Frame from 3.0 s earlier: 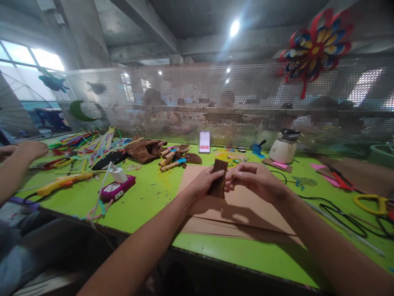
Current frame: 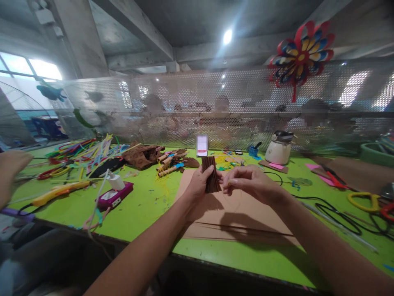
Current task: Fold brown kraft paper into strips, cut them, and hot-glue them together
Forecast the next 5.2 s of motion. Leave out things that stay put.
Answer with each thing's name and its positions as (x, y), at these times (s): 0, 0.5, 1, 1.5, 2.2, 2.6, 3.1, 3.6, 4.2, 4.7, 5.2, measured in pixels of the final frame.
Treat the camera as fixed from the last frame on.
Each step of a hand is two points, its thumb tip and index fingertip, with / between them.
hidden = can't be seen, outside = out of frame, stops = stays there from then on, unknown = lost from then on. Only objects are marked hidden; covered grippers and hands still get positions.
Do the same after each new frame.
folded brown kraft paper strip: (211, 174) (215, 179) (219, 183) (221, 184) (211, 175) (204, 171) (198, 168) (197, 168) (204, 173) (214, 179) (220, 186)
yellow string: (217, 183) (221, 186) (227, 175) hidden hidden (209, 182) (206, 191) (204, 197) (206, 209) (211, 221) (211, 222)
left hand: (216, 167)/(218, 172) (220, 170)/(222, 173) (226, 177)/(226, 178) (228, 180)/(230, 181) (221, 172)/(222, 172) (208, 164)/(209, 166) (200, 160)/(202, 159) (201, 161)/(202, 163) (213, 167)/(211, 171) (224, 175)/(220, 181) (230, 186)/(232, 191)
right hand: (231, 183)/(229, 187) (232, 177)/(231, 182) (241, 165)/(241, 166) (249, 156)/(249, 157) (232, 172)/(235, 176) (219, 187)/(220, 189) (213, 203)/(217, 205) (212, 217)/(216, 217) (218, 241)/(217, 248) (220, 168)/(220, 159) (229, 181)/(221, 168)

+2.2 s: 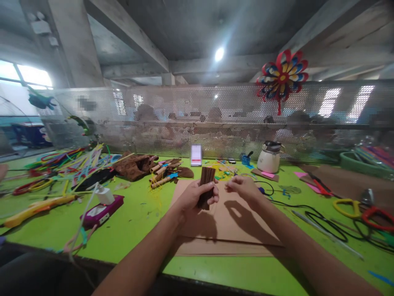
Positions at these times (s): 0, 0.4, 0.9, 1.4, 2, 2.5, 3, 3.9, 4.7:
folded brown kraft paper strip: (206, 187) (199, 183) (193, 179) (192, 180) (199, 185) (209, 191) (215, 199) (217, 194) (216, 194)
yellow string: hidden (204, 194) (201, 203) (199, 210) (201, 223) (206, 237) (207, 238) (212, 237) (208, 233)
left hand: (215, 184)/(217, 184) (203, 175)/(204, 178) (195, 171)/(197, 171) (196, 172)/(197, 174) (208, 179)/(206, 183) (219, 187)/(215, 193) (224, 199)/(226, 204) (224, 191)/(226, 197) (222, 190)/(223, 199)
right hand: (226, 183)/(229, 187) (214, 199)/(215, 201) (208, 216)/(212, 218) (207, 231)/(211, 231) (214, 259)/(213, 266) (214, 180)/(214, 170) (224, 193)/(216, 180) (224, 184)/(221, 180) (218, 188)/(218, 177)

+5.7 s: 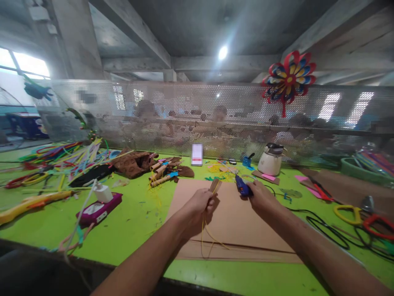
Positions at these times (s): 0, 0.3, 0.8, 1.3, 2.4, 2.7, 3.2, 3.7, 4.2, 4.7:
folded brown kraft paper strip: (212, 196) (212, 192) (214, 190) (217, 190) stops
blue hot glue gun: (243, 188) (250, 181) (248, 185) (244, 187) (250, 180) (251, 180) (250, 181) (250, 179) (247, 184) (247, 183)
right hand: (249, 195)/(246, 189) (251, 186)/(250, 182) (248, 185)/(244, 195) (243, 187)/(241, 199) (248, 179)/(250, 193) (249, 179)/(251, 192) (248, 180)/(251, 195) (249, 179)/(252, 194) (245, 183)/(248, 199) (244, 183)/(248, 199)

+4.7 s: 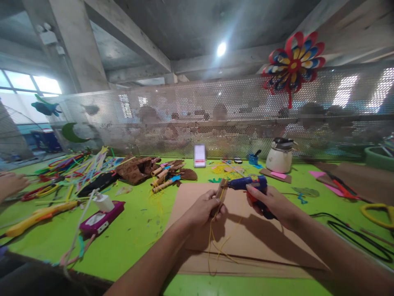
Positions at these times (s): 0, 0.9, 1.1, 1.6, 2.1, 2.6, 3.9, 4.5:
folded brown kraft paper strip: (219, 197) (218, 197) (218, 196) (218, 197) (218, 197) (219, 197) (212, 191) (224, 202)
blue hot glue gun: (251, 187) (249, 188) (246, 190) (247, 189) (248, 189) (249, 188) (233, 188) (229, 200)
left hand: (225, 200)/(222, 200) (223, 200)/(222, 200) (222, 199)/(222, 199) (223, 201)/(222, 200) (222, 204)/(222, 200) (222, 205)/(222, 200) (215, 197)/(216, 192) (224, 210)/(230, 205)
right hand: (248, 187)/(253, 204) (246, 190)/(253, 206) (244, 191)/(254, 208) (243, 190)/(256, 208) (243, 192)/(255, 208) (244, 189)/(255, 205) (238, 196)/(238, 191) (236, 196)/(230, 181)

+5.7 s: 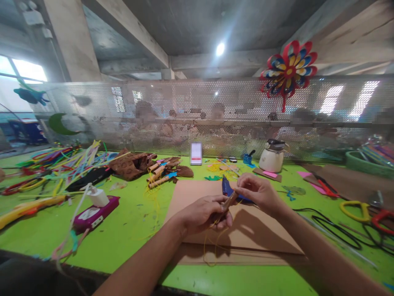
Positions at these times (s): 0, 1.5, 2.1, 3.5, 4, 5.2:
yellow string: (212, 244) (214, 242) (211, 246) (213, 245) (212, 246) (222, 241)
left hand: (224, 215)/(238, 209) (230, 213)/(240, 206) (235, 205)/(231, 209) (235, 208)/(231, 211) (232, 209)/(230, 209) (229, 195)/(239, 205)
right hand: (238, 190)/(243, 193) (235, 186)/(227, 181) (233, 191)/(224, 185) (235, 195)/(230, 187) (232, 197)/(228, 187) (240, 197)/(235, 187)

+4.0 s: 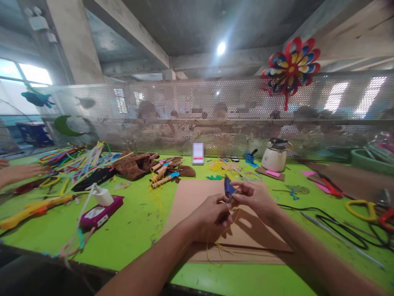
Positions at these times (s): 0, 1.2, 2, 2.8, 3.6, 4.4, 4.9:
folded brown kraft paper strip: (227, 210) (229, 213) (228, 181) (226, 191) (236, 201) (225, 191) (213, 183)
yellow string: (215, 244) (225, 239) hidden (242, 218) (246, 226) (240, 229) (235, 230)
left hand: (234, 208)/(232, 208) (231, 194)/(241, 204) (239, 188)/(238, 187) (229, 192)/(233, 191) (241, 202)/(243, 203) (228, 190)/(233, 192) (215, 183)/(218, 183)
right hand: (234, 196)/(230, 186) (242, 196)/(237, 186) (245, 183)/(247, 183) (242, 187)/(240, 193) (236, 193)/(241, 209) (228, 208)/(221, 211) (247, 194)/(239, 189)

